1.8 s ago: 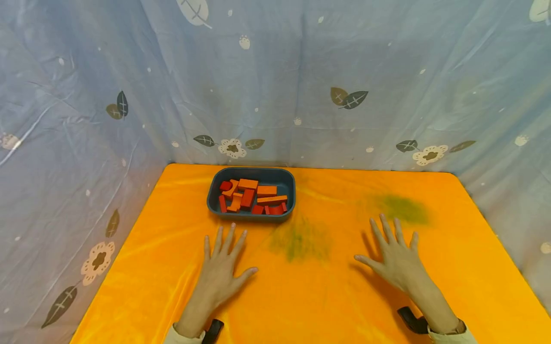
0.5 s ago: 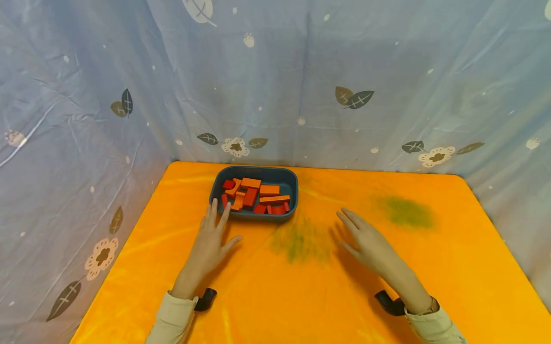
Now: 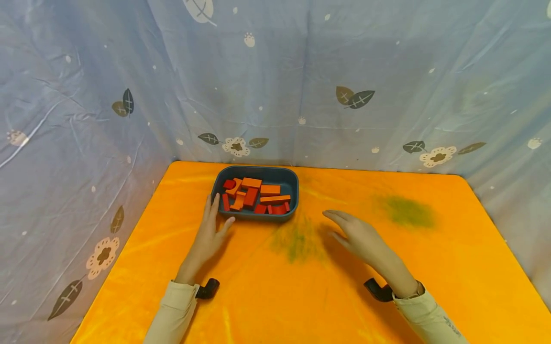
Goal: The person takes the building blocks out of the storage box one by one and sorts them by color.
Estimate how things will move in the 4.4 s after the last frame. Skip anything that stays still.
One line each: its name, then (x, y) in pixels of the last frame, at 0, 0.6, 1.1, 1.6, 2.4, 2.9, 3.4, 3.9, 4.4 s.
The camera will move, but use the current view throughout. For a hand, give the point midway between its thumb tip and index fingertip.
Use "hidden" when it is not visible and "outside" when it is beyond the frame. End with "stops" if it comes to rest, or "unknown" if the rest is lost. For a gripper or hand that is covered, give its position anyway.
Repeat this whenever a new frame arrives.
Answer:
long flat orange block: (275, 199) (275, 199) (275, 199) (271, 199) (268, 198) (276, 193) (289, 186) (303, 182) (314, 180)
right hand: (328, 225) (295, 204) (283, 199) (284, 199) (274, 197) (282, 185) (301, 177) (318, 174) (329, 174)

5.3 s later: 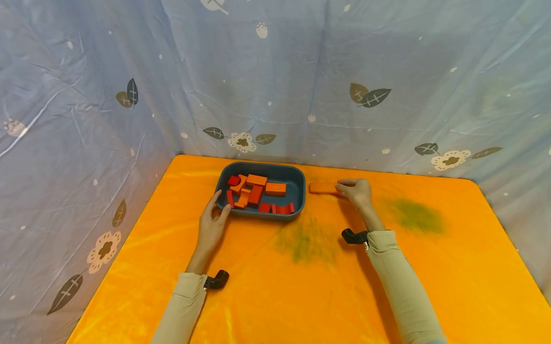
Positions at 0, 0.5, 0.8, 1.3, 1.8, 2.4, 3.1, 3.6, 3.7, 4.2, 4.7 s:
right hand: (339, 183) (340, 185) (341, 186) (341, 187) (339, 185) (320, 176) (282, 185) (280, 189) (281, 189) (279, 190) (276, 189)

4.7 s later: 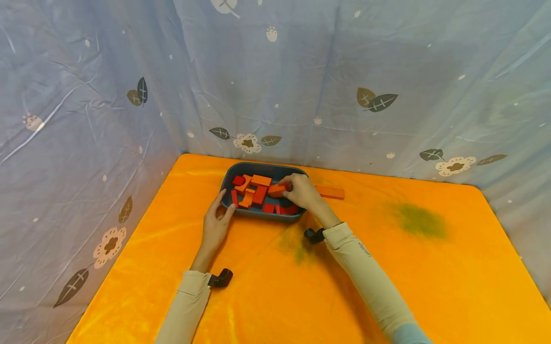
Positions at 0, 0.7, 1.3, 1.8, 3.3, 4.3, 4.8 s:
orange rectangular block: (277, 191) (286, 189) (300, 182) (317, 178) (362, 192) stops
right hand: (281, 190) (289, 183) (308, 175) (328, 174) (376, 187) stops

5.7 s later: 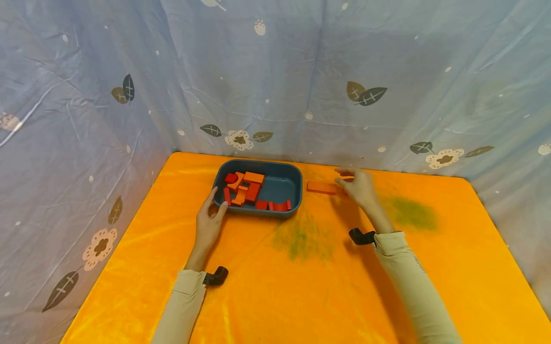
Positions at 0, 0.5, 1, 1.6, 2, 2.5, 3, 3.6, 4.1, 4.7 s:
orange rectangular block: (254, 178) (254, 178) (254, 178) (254, 178) (253, 178) (253, 178) (256, 178) (267, 182) (276, 178) (292, 177)
right hand: (337, 176) (305, 177) (279, 180) (263, 178) (259, 180) (258, 180) (260, 178) (269, 177) (281, 171) (301, 169)

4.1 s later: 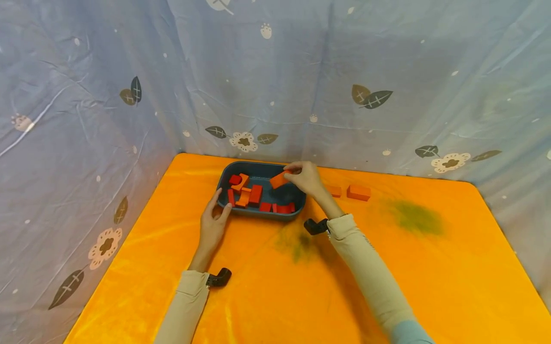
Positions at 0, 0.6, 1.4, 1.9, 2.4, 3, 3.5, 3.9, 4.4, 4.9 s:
orange rectangular block: (280, 180) (296, 179) (333, 185) (356, 185) (383, 187) (393, 194) (393, 196) stops
right hand: (285, 173) (305, 171) (345, 172) (368, 176) (397, 181) (407, 189) (403, 190) (406, 192) (408, 190) (393, 178)

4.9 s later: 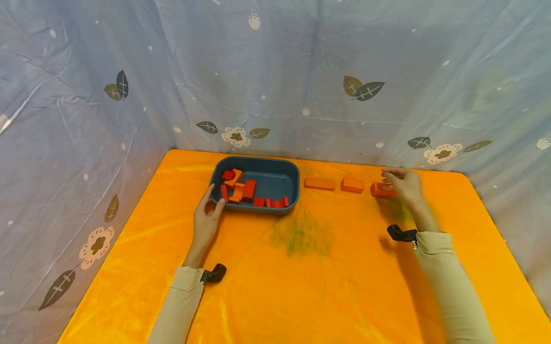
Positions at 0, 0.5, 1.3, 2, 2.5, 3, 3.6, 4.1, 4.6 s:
orange arch block: (238, 193) (238, 193) (238, 193) (238, 193) (237, 194) (237, 194) (240, 189) (249, 184) (274, 177)
right hand: (386, 171) (336, 164) (258, 178) (237, 186) (242, 190) (241, 194) (237, 183) (251, 173) (279, 167)

